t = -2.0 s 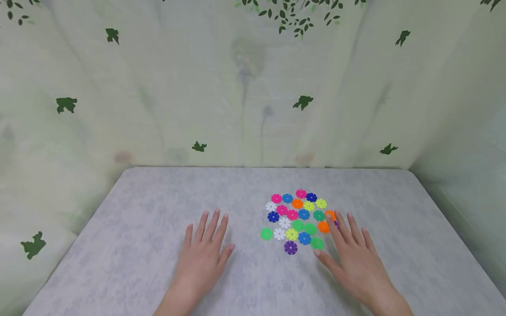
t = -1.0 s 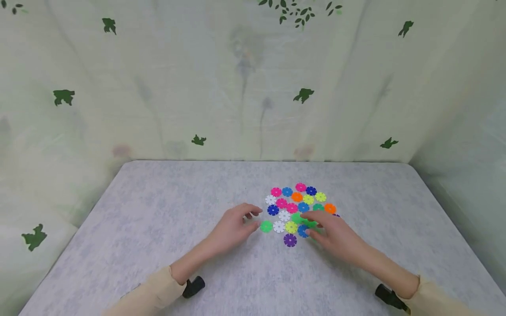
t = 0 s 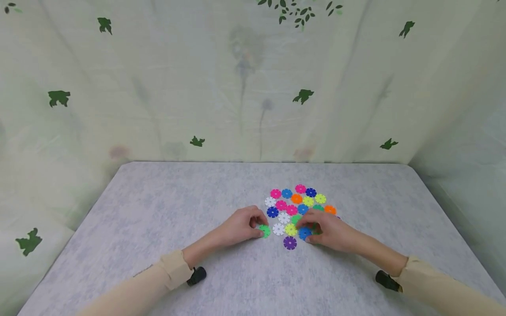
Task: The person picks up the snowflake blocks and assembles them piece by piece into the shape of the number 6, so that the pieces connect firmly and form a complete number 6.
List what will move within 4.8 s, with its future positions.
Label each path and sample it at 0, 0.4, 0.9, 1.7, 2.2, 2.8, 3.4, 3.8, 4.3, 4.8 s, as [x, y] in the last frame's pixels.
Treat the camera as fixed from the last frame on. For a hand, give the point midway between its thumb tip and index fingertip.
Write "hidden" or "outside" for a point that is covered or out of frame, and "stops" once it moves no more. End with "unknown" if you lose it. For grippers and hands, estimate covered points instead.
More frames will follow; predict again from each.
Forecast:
light green snowflake block: [264, 231] [264, 231] [256, 221] [262, 227] [267, 236] [274, 244] [276, 250] [275, 253] [274, 253] [266, 242]
blue snowflake block: [304, 233] [306, 233] [305, 229] [297, 230] [291, 237] [286, 240] [285, 242] [282, 246] [281, 244] [270, 231]
left hand: [258, 230] [255, 228] [250, 221] [255, 225] [262, 232] [268, 239] [272, 243] [271, 246] [271, 246] [261, 236]
right hand: [293, 235] [296, 234] [297, 229] [290, 228] [283, 231] [280, 236] [280, 242] [277, 246] [277, 239] [300, 223]

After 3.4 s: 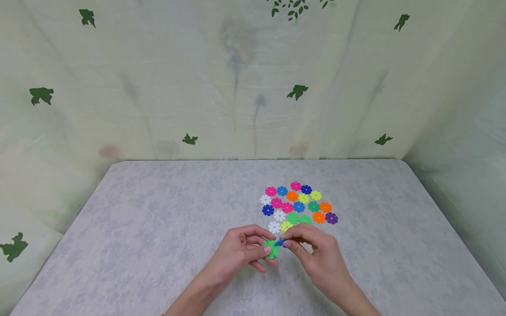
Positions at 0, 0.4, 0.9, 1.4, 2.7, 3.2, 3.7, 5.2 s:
light green snowflake block: [271, 250] [270, 253] [269, 253] [261, 241] [259, 240] [257, 238] [258, 239] [265, 249]
blue snowflake block: [280, 242] [277, 246] [276, 244] [265, 231] [265, 230] [263, 228] [263, 229] [272, 243]
light green snowflake block: [312, 238] [312, 238] [312, 238] [312, 238] [313, 240] [300, 232] [293, 226] [281, 236]
left hand: [267, 243] [266, 246] [266, 246] [256, 235] [254, 234] [253, 232] [253, 233] [262, 239]
right hand: [275, 242] [272, 246] [272, 239] [295, 221] [306, 240] [291, 231] [285, 223] [274, 232]

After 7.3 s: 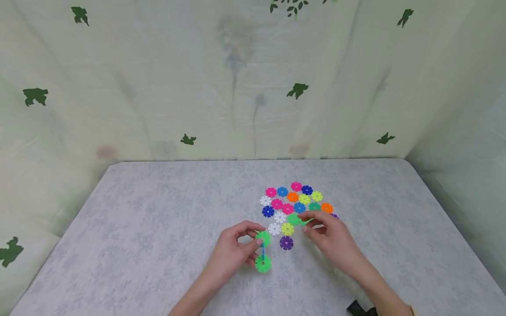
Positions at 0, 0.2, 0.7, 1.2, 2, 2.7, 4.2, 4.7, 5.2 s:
light green snowflake block: [305, 222] [305, 222] [306, 223] [305, 223] [296, 223] [284, 235] [267, 234] [261, 227] [260, 227]
right hand: [293, 224] [295, 224] [298, 222] [297, 223] [290, 224] [277, 233] [278, 235] [300, 227] [323, 219]

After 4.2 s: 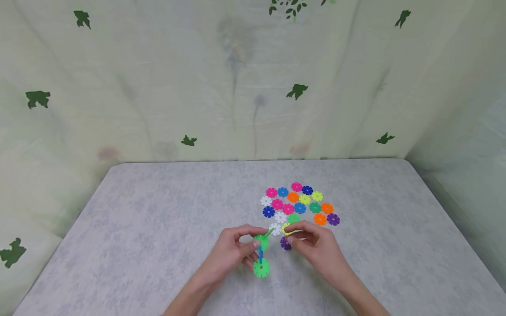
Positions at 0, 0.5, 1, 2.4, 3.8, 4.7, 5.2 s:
blue snowflake block: [261, 255] [257, 247] [257, 248] [258, 249] [264, 254] [266, 262] [263, 265]
light green snowflake block: [262, 242] [256, 236] [255, 236] [256, 237] [264, 241] [268, 249] [267, 253]
light green snowflake block: [268, 233] [262, 226] [261, 227] [262, 228] [269, 232] [275, 240] [277, 248]
purple snowflake block: [334, 219] [334, 219] [334, 219] [335, 221] [301, 227] [288, 235] [285, 240]
left hand: [258, 238] [251, 231] [250, 232] [251, 233] [258, 238] [264, 247] [264, 248]
right hand: [279, 235] [300, 226] [324, 218] [325, 224] [294, 225] [280, 231] [276, 237]

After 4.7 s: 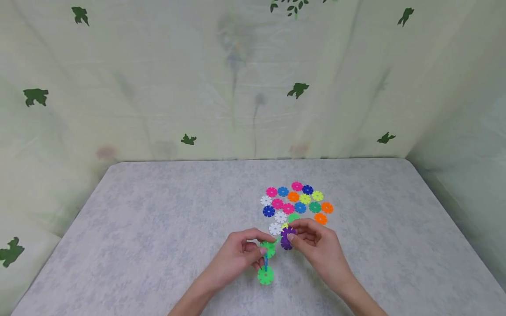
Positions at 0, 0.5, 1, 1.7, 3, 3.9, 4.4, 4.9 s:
light green snowflake block: [266, 276] [261, 278] [276, 287] [289, 278] [287, 280] [286, 278] [287, 279] [288, 284]
blue snowflake block: [266, 262] [263, 265] [273, 275] [280, 269] [278, 271] [276, 269] [278, 270] [279, 275]
light green snowflake block: [268, 249] [267, 253] [271, 261] [270, 260] [268, 261] [267, 261] [269, 262] [269, 265]
light green snowflake block: [275, 241] [277, 248] [275, 250] [269, 247] [266, 249] [265, 248] [267, 248] [269, 251]
purple snowflake block: [289, 235] [285, 241] [282, 240] [268, 236] stops
yellow snowflake block: [285, 226] [285, 226] [285, 226] [285, 226] [289, 229] [294, 234] [293, 234] [287, 236]
left hand: [264, 247] [264, 249] [272, 244] [263, 236] [259, 235] [258, 234] [259, 234] [261, 236]

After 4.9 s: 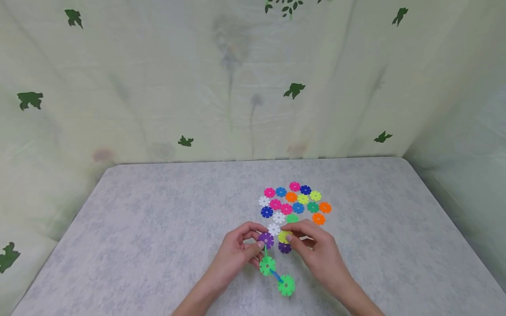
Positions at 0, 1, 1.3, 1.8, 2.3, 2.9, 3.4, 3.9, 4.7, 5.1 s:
light green snowflake block: [286, 285] [277, 303] [275, 305] [285, 298] [282, 288] [280, 286] [282, 289] [280, 299] [276, 302] [288, 296]
blue snowflake block: [277, 276] [271, 290] [269, 293] [276, 287] [273, 278] [271, 277] [273, 279] [272, 289] [269, 290] [280, 288]
light green snowflake block: [267, 266] [264, 276] [264, 278] [268, 276] [264, 268] [263, 267] [264, 268] [265, 276] [263, 276] [271, 278]
light green snowflake block: [266, 252] [267, 261] [267, 263] [268, 261] [262, 254] [262, 254] [262, 255] [265, 261] [265, 262] [270, 266]
purple snowflake block: [266, 241] [270, 250] [270, 252] [268, 250] [262, 242] [262, 242] [263, 243] [267, 250] [268, 252] [270, 256]
yellow snowflake block: [285, 237] [278, 243] [277, 246] [276, 241] [269, 234] [269, 233] [270, 234] [275, 243] [277, 248] [276, 249]
purple snowflake block: [285, 248] [285, 248] [285, 248] [285, 248] [285, 248] [286, 245] [290, 242] [289, 236] [286, 241] [283, 239]
left hand: [259, 237] [264, 248] [265, 249] [266, 246] [259, 238] [258, 238] [259, 240] [263, 247] stops
right hand: [276, 233] [272, 242] [272, 243] [272, 238] [276, 242] [277, 246] [282, 239] [282, 232] [278, 237] [274, 236]

